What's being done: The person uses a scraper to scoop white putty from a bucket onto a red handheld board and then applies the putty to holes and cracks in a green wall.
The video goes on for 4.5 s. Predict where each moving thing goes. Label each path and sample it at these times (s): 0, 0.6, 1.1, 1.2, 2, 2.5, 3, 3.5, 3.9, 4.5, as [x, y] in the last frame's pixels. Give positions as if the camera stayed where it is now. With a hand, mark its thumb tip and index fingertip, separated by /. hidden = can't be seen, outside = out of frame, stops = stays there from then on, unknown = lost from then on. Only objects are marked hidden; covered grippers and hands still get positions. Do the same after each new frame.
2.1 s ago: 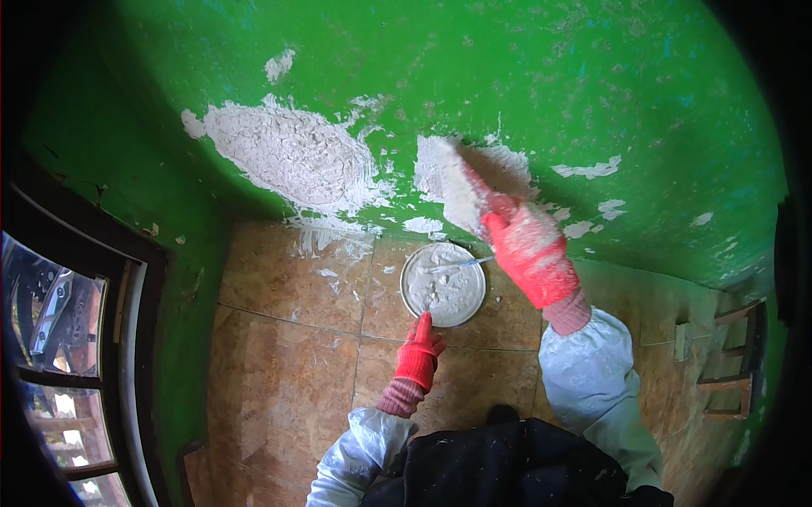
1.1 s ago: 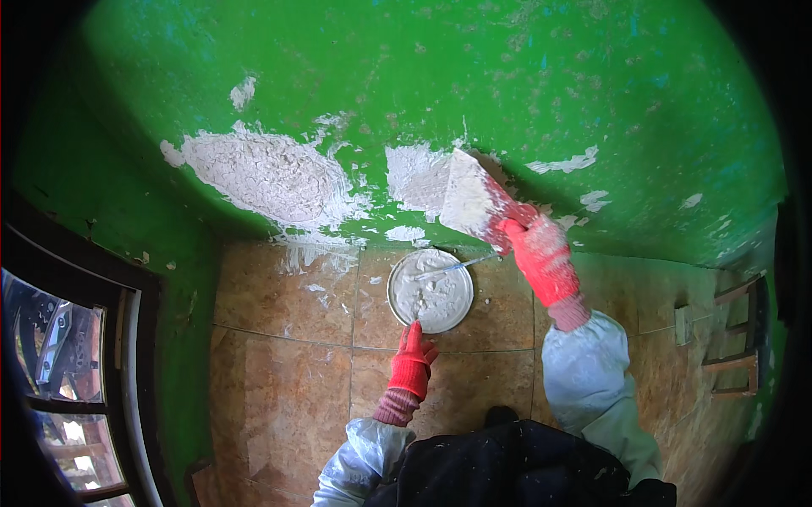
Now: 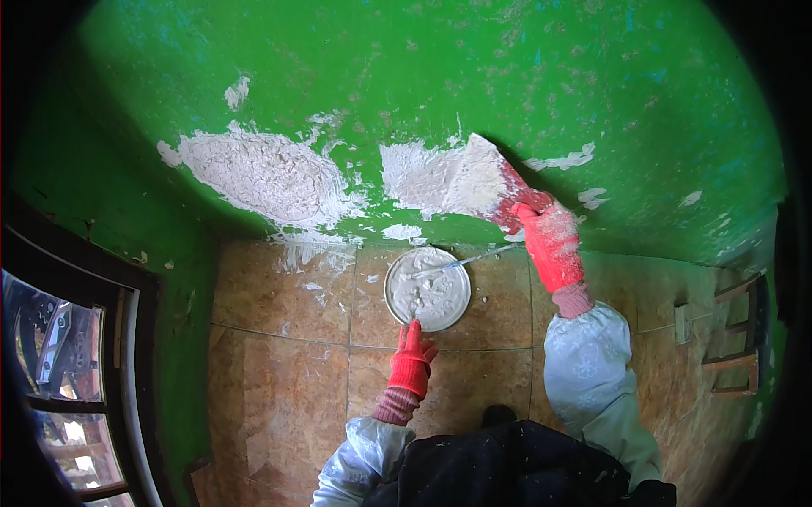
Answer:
red putty scraper: [492, 185] [517, 186] [522, 190] [522, 194] [512, 255] [480, 275] [494, 242] [525, 227] [523, 226] [516, 212]
left hand: [416, 334]/[412, 322] [410, 331]/[409, 323] [411, 329]/[410, 323] [411, 329]/[409, 323] [508, 316]/[506, 312] [467, 310]/[474, 323] [503, 300]/[489, 286] [495, 315]/[484, 301] [488, 314]/[481, 304] [488, 316]/[485, 308]
right hand: [518, 208]/[522, 201] [542, 206]/[545, 200] [545, 210]/[547, 206] [549, 215]/[550, 211] [532, 289]/[528, 285] [502, 307]/[510, 289] [523, 271]/[515, 254] [549, 237]/[550, 229] [546, 236]/[551, 228] [543, 222]/[547, 216]

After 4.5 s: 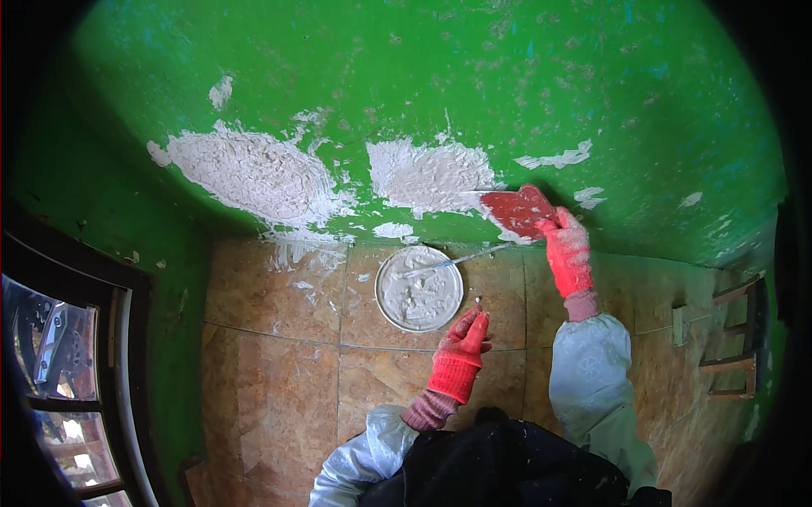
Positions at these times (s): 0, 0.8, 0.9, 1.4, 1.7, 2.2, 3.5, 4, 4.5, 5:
red putty scraper: [514, 210] [533, 196] [511, 207] [500, 236] [447, 274] [432, 297] [499, 157] [485, 174] [482, 184] [489, 189]
left hand: [483, 317]/[480, 309] [477, 316]/[477, 308] [478, 316]/[477, 312] [490, 324]/[487, 317] [479, 322]/[482, 316] [431, 328]/[441, 337] [452, 325]/[465, 328] [457, 325]/[469, 329] stops
right hand: [542, 221]/[546, 215] [555, 204]/[557, 198] [548, 212]/[549, 205] [532, 246]/[531, 233] [486, 288]/[483, 270] [479, 320]/[474, 286] [527, 184]/[523, 176] [517, 198]/[515, 188] [508, 210]/[508, 196] [512, 216]/[513, 205]

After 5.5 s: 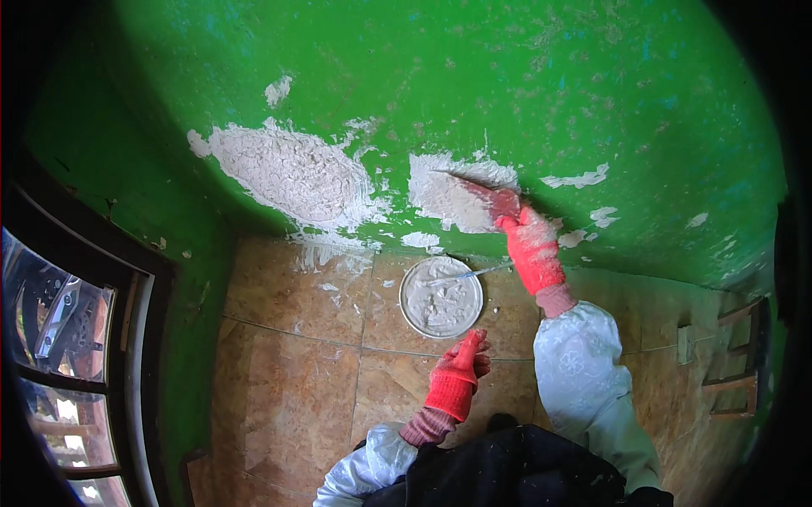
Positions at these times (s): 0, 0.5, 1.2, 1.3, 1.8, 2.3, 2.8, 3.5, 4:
red putty scraper: [480, 200] [487, 217] [471, 221] [465, 219] [472, 214] [542, 200] [521, 207] [516, 180] [517, 184]
right hand: [502, 221]/[510, 220] [513, 232]/[519, 234] [499, 238]/[512, 239] [496, 232]/[509, 235] [508, 233]/[519, 234] [571, 222]/[573, 220] [547, 229]/[550, 227] [534, 213]/[533, 207] [534, 213]/[535, 205]

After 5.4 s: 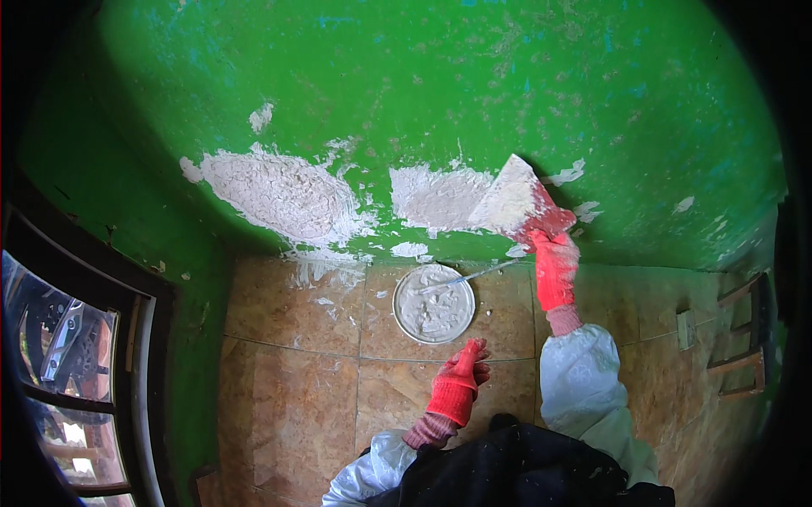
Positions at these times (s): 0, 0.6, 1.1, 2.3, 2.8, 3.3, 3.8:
red putty scraper: [520, 203] [508, 208] [446, 213] [523, 220] [513, 212] [508, 215] [491, 275]
left hand: [471, 343]/[484, 345] [461, 344]/[474, 346] [458, 343]/[468, 345] [457, 344]/[469, 347] [463, 347]/[473, 349] [460, 348]/[470, 350] [480, 366]/[484, 368]
right hand: [535, 233]/[535, 225] [523, 233]/[524, 225] [474, 242]/[472, 230] [537, 247]/[538, 235] [526, 242]/[530, 227] [528, 244]/[530, 229] [507, 299]/[506, 295]

